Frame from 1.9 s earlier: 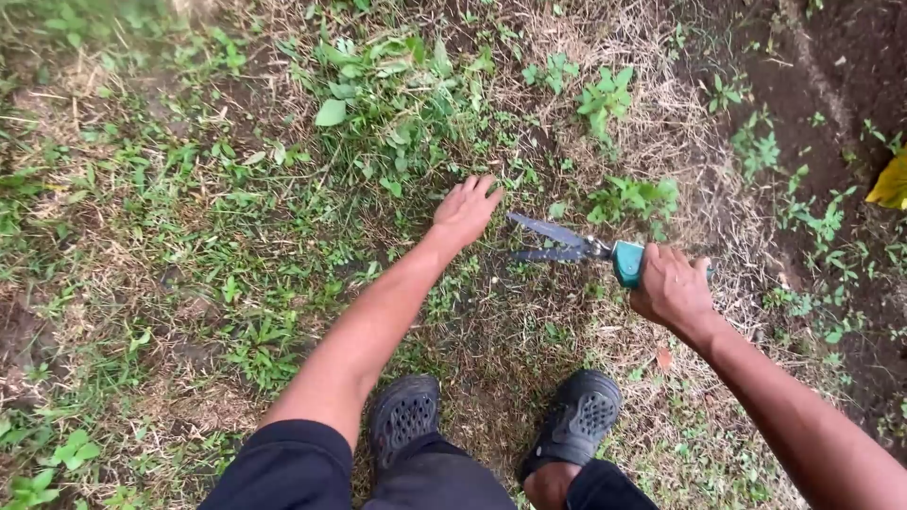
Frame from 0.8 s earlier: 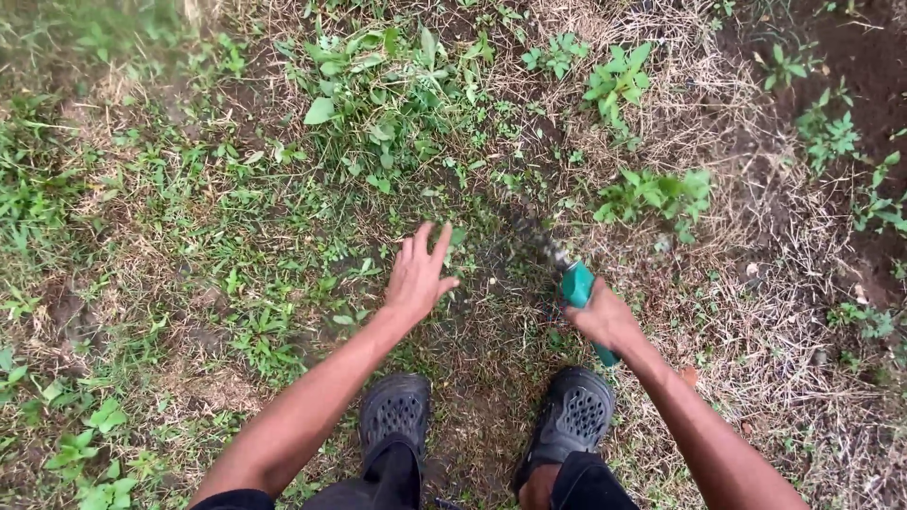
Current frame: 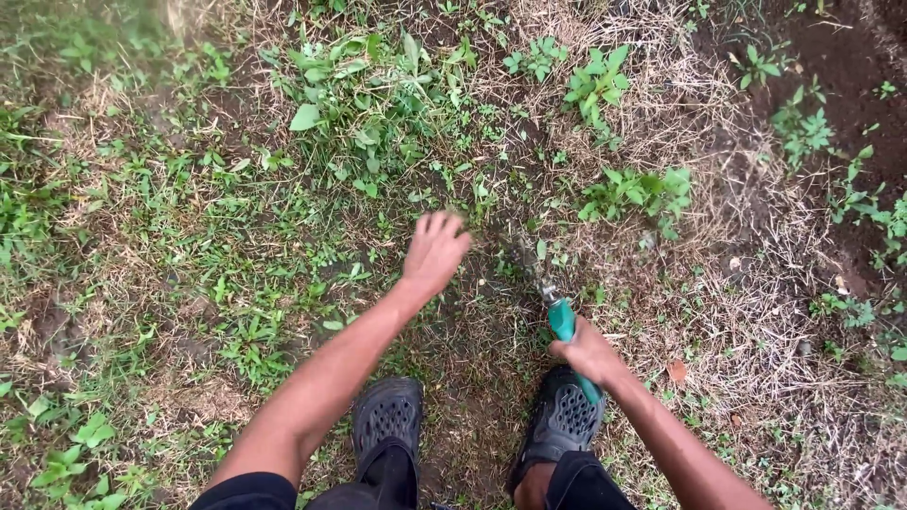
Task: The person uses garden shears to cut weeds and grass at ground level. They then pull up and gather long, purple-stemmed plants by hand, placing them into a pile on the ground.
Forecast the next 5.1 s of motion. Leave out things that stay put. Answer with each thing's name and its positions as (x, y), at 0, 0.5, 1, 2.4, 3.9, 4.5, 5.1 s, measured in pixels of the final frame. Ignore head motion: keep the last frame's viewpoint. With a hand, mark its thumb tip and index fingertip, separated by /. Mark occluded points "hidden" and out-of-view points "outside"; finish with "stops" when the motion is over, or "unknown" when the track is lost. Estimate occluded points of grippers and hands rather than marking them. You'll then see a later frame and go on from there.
teal-handled garden shears: (554, 303) (541, 305) (529, 218) (705, 323) (732, 314) (707, 276) (704, 268)
left hand: (455, 249)/(467, 240) (433, 272)/(443, 266) (411, 113)/(422, 101) (591, 232)/(601, 226) (657, 229)/(653, 226) (658, 226)/(655, 226) (664, 218)/(662, 223)
right hand: (551, 354)/(562, 337) (544, 358)/(552, 340) (532, 279)/(543, 259) (698, 373)/(698, 346) (744, 356)/(752, 350) (714, 315)/(726, 309) (709, 315)/(726, 308)

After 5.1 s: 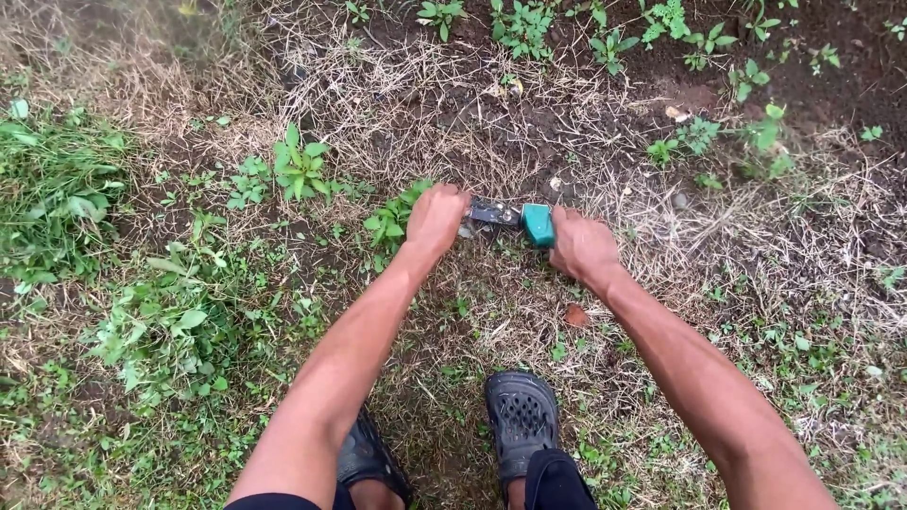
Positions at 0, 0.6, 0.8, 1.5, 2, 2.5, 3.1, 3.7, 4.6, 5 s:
teal-handled garden shears: (522, 220) (550, 212) (527, 206) (510, 200) (500, 189) (472, 191) (460, 194) (466, 195) (518, 239) (522, 245)
left hand: (455, 210)/(458, 214) (432, 206)/(427, 187) (420, 199)/(415, 200) (405, 189)/(410, 176) (394, 196)/(393, 194) (395, 192)/(396, 191) (399, 196)/(403, 196) (406, 194)/(410, 191) (397, 252)/(396, 248) (411, 242)/(411, 233)
right hand: (557, 254)/(566, 237) (588, 251)/(592, 225) (563, 242)/(567, 219) (543, 239)/(550, 215) (539, 220)/(541, 195) (515, 216)/(519, 199) (502, 216)/(500, 197) (506, 224)/(505, 200) (559, 276)/(558, 253) (569, 286)/(568, 257)

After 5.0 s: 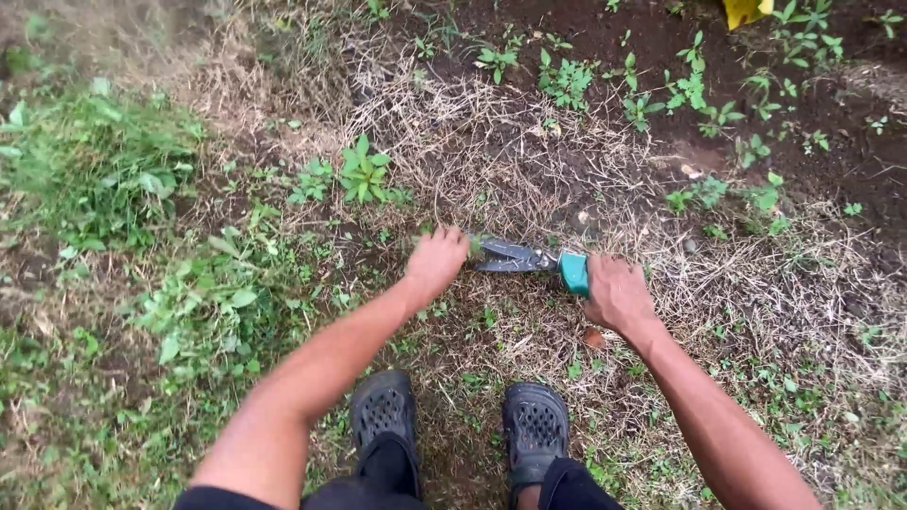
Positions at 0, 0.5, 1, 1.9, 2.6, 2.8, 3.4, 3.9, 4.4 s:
teal-handled garden shears: (556, 265) (509, 262) (516, 258) (477, 251) (518, 248) (497, 232) (463, 216) (483, 207) (424, 188)
left hand: (460, 250)/(459, 242) (454, 258)/(460, 255) (453, 263)/(434, 225) (417, 243)/(417, 246) (400, 207)/(397, 195) (407, 202)/(399, 176) (405, 203)/(407, 197) (370, 183)/(367, 172) (377, 185)/(364, 195)
right hand: (595, 306)/(597, 280) (540, 294)/(539, 281) (546, 296)/(549, 277) (511, 279)/(511, 264) (544, 283)/(552, 267) (520, 264)/(530, 248) (492, 253)/(498, 237) (515, 237)/(516, 218) (459, 213)/(455, 193)

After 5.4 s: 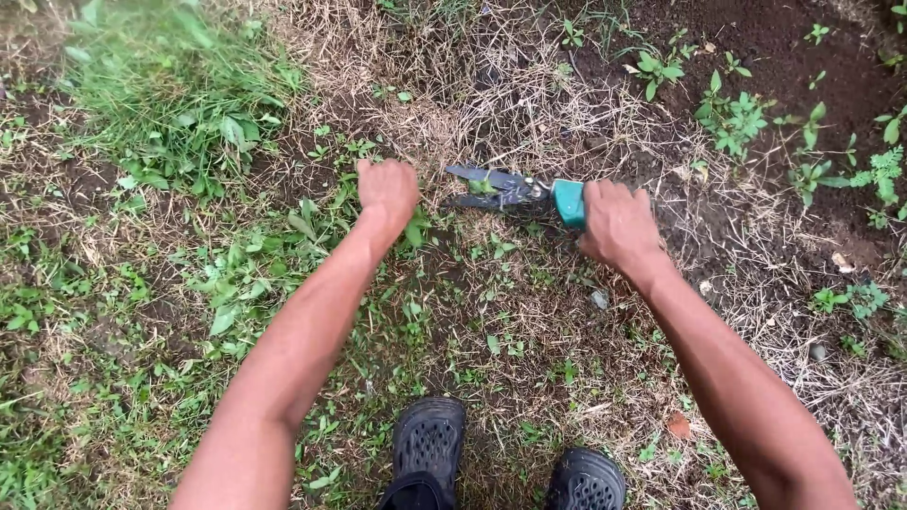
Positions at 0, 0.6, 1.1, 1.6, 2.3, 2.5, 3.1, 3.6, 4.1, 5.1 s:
teal-handled garden shears: (550, 197) (481, 185) (574, 217) (615, 275) (602, 279) (572, 268) (567, 261) (568, 222) (541, 195) (601, 295)
left hand: (400, 185)/(395, 194) (406, 169)/(401, 178) (444, 220)/(414, 193) (480, 268)/(479, 257) (492, 246)/(500, 229) (493, 251)/(505, 232) (506, 220)/(507, 224) (492, 178)/(499, 157) (491, 170)/(497, 149) (468, 269)/(477, 251)
right hand: (594, 235)/(594, 209) (526, 211)/(524, 199) (597, 258)/(611, 239) (631, 311)/(654, 302) (638, 321)/(641, 302) (602, 307)/(605, 289) (601, 302)/(601, 288) (593, 267)/(595, 250) (569, 237)/(572, 228) (634, 341)/(643, 322)

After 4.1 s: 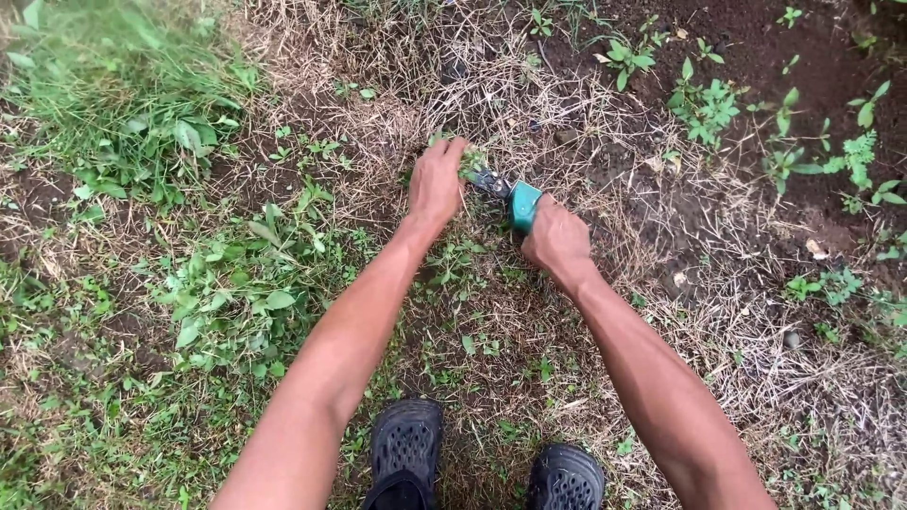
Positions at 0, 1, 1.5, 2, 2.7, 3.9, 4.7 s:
teal-handled garden shears: (512, 195) (576, 294) (524, 278) (548, 294) (533, 301) (479, 324) (268, 247)
bunch of cut leafy weeds: (248, 290) (248, 290) (248, 290) (248, 290) (248, 290) (248, 290) (278, 281)
left hand: (457, 172)/(462, 151) (438, 274)/(447, 256) (450, 278)/(455, 265) (402, 288)/(416, 263) (379, 305)/(386, 265) (375, 347)/(385, 340) (163, 313)/(109, 305)
right hand: (541, 238)/(544, 228) (610, 340)/(617, 321) (554, 300)/(561, 297) (589, 339)/(587, 319) (564, 344)/(573, 327) (523, 357)/(517, 338) (317, 306)/(310, 275)

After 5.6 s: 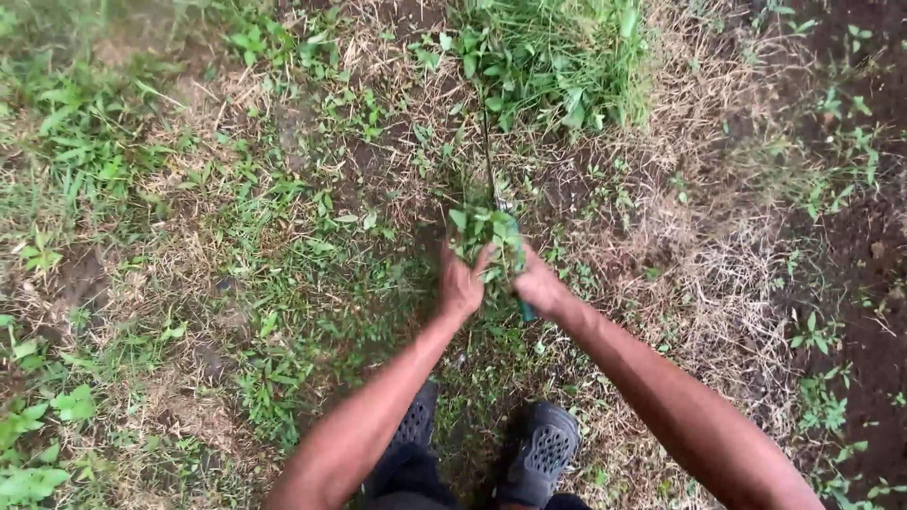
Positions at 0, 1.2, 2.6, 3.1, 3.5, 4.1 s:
teal-handled garden shears: (503, 213) (670, 131) outside outside (594, 111) (699, 51)
bunch of cut leafy weeds: (486, 252) (572, 208) (565, 37) (572, 30) stops
left hand: (484, 246)/(465, 229) (684, 177)/(590, 197) (592, 9)/(563, 9) outside (593, 54)/outside outside
right hand: (498, 291)/(500, 225) (643, 252)/(624, 197) (598, 48)/(613, 17) (658, 54)/(686, 5) (579, 158)/(607, 145) (659, 109)/(685, 103)

